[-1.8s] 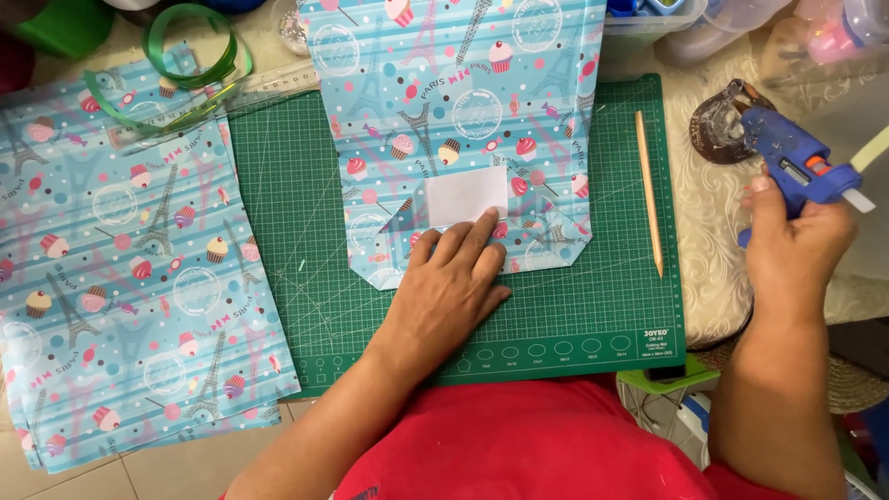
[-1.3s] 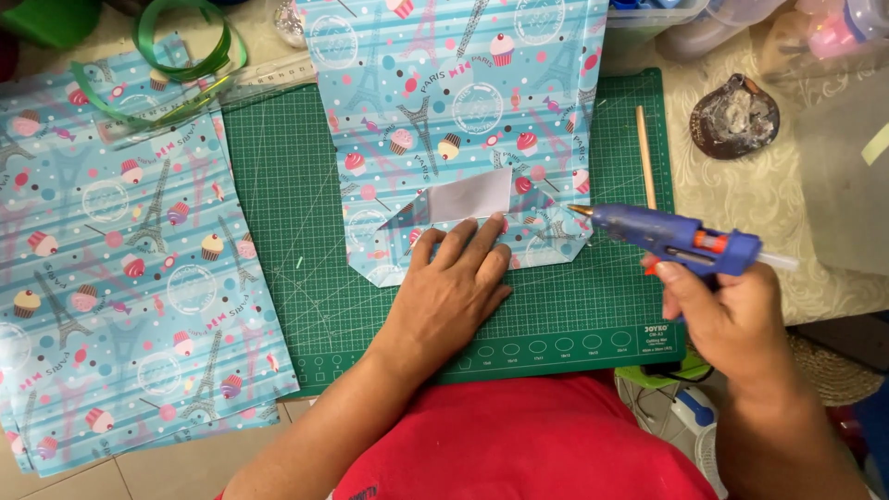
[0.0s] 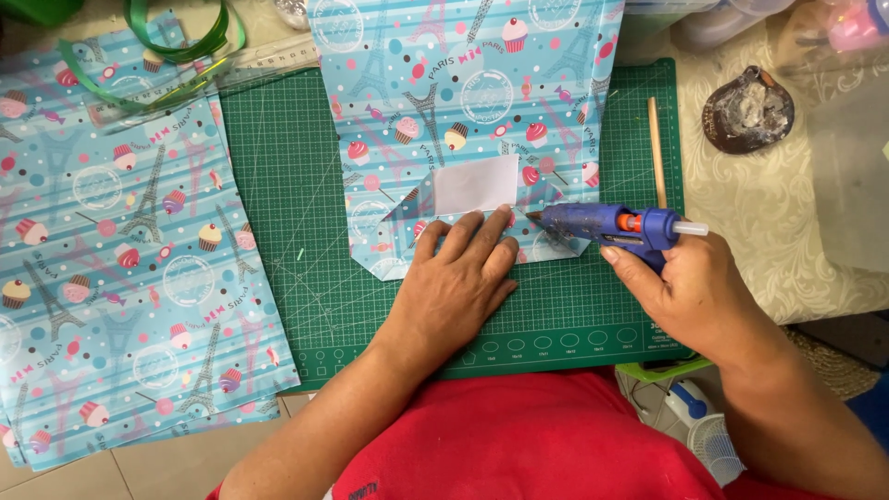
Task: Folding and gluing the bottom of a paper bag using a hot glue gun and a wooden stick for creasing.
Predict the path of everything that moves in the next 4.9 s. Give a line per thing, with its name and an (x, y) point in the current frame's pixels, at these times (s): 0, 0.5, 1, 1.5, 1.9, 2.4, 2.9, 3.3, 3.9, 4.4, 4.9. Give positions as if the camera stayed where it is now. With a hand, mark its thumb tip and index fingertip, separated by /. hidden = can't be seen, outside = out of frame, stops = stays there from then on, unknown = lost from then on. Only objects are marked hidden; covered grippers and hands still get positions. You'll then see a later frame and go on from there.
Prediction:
blue hot glue gun: (615, 225) (633, 243) (654, 222) (608, 225) (641, 231) (610, 222) (643, 224) (641, 226) (494, 232) (455, 220) (488, 239)
left hand: (511, 280)/(507, 247) (512, 279)/(507, 246) (511, 281)/(506, 246) (511, 281)/(508, 247) (501, 282)/(506, 255) (385, 253)/(399, 230) (403, 209)/(416, 180) (401, 186)/(432, 158) (410, 188)/(436, 146) (413, 188)/(438, 135) (412, 189)/(435, 137)
right hand: (611, 255)/(614, 243) (633, 276)/(650, 279) (650, 254)/(673, 273) (607, 255)/(624, 255) (639, 265)/(674, 290) (609, 254)/(652, 274) (642, 256)/(681, 284) (642, 260)/(686, 285) (503, 264)/(538, 271) (457, 250)/(464, 230) (496, 269)/(509, 254)

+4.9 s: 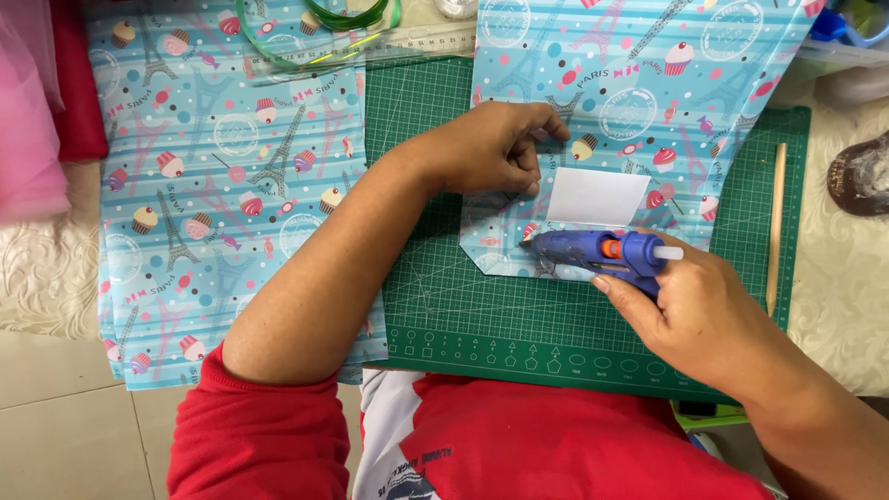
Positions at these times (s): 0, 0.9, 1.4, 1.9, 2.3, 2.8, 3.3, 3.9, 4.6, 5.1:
blue hot glue gun: (600, 251) (607, 237) (595, 245) (593, 237) (579, 232) (598, 236) (621, 254) (602, 257) (624, 278) (625, 280)
right hand: (606, 282)/(617, 270) (611, 269)/(627, 259) (599, 278)/(616, 261) (600, 268)/(613, 236) (585, 264)/(599, 241) (605, 266)/(617, 236) (626, 288)/(664, 313) (606, 288)/(607, 255) (630, 312)/(642, 304) (629, 313)/(642, 307)

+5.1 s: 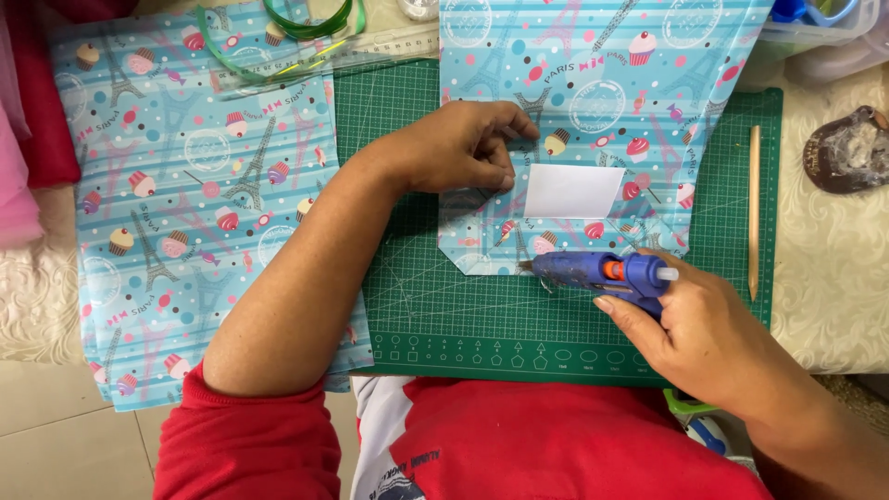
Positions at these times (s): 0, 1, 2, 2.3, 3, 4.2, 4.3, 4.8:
blue hot glue gun: (603, 272) (579, 243) (599, 239) (602, 232) (600, 255) (619, 256) (623, 234) (638, 241)
right hand: (608, 305)/(621, 298) (587, 272)/(593, 253) (605, 270)/(611, 246) (605, 264)/(613, 245) (609, 286)/(619, 277) (624, 288)/(638, 277) (627, 268)/(640, 256) (642, 275)/(656, 267)

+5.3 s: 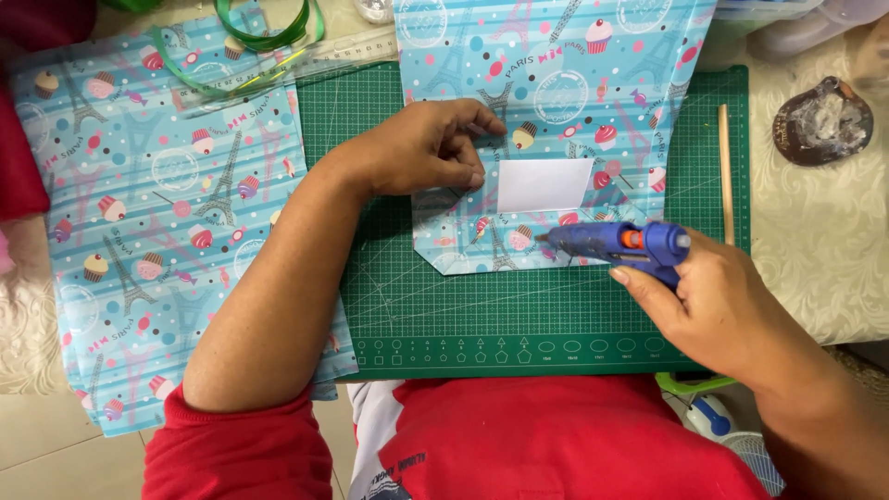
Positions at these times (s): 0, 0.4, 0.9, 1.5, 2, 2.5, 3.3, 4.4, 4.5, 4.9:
blue hot glue gun: (620, 244) (631, 272) (648, 267) (658, 264) (661, 258) (673, 275) (684, 258) (674, 269) (675, 274) (682, 285)
right hand: (625, 274)/(647, 275) (634, 304)/(656, 308) (650, 301)/(675, 310) (662, 301)/(677, 304) (664, 293)/(694, 301) (674, 311)/(696, 311) (683, 293)/(699, 295) (670, 305)/(693, 316) (671, 310)/(687, 313) (677, 319)/(690, 317)

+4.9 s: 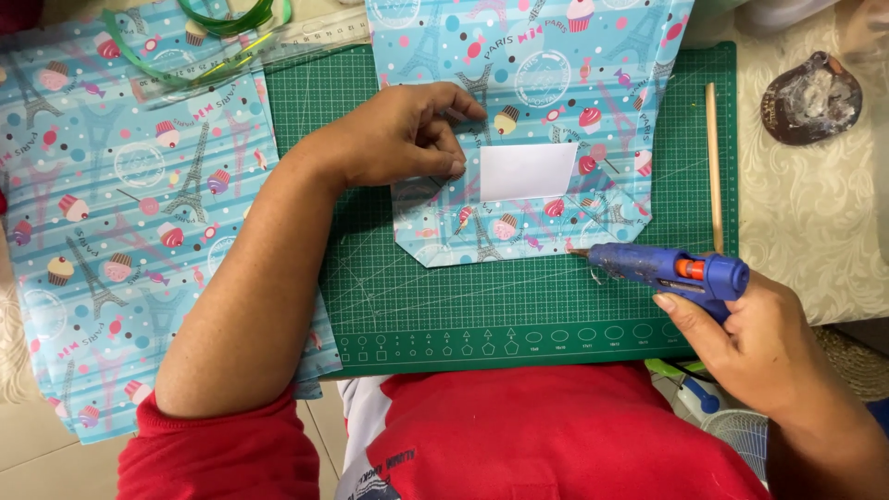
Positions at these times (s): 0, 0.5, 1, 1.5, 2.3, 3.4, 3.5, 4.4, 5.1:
blue hot glue gun: (672, 271) (663, 272) (661, 269) (644, 267) (605, 265) (572, 263) (581, 263) (615, 264) (682, 263)
right hand: (668, 306)/(681, 303) (662, 310)/(674, 286) (661, 306)/(672, 289) (643, 304)/(648, 287) (608, 299)/(614, 276) (578, 297)/(590, 270) (588, 297)/(603, 282) (615, 298)/(611, 267) (679, 298)/(702, 310)

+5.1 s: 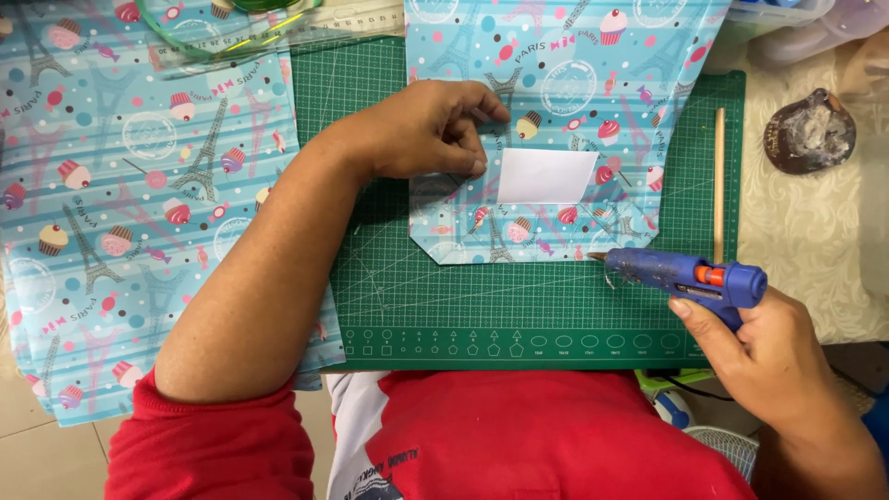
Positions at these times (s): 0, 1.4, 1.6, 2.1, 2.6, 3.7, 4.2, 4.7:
blue hot glue gun: (689, 276) (624, 237) (610, 238) (628, 261) (674, 279) outside stops
blue patterned paper bag: (553, 117) (556, 118) (557, 118) (555, 117) (556, 115) (570, 99) (561, 107) (552, 109)
left hand: (478, 172)/(504, 123) (482, 172)/(508, 122) (481, 174)/(508, 123) (480, 173)/(507, 122) (505, 118)/(516, 138) (590, 250)/(579, 193) (571, 300)/(581, 225) (564, 302)/(559, 218)
right hand: (684, 311)/(704, 324) (619, 268)/(640, 267) (608, 270)/(630, 271) (620, 294)/(638, 286) (661, 314)/(680, 317) (821, 233)/(880, 216) (652, 240)/(621, 204) (596, 260)/(584, 215)

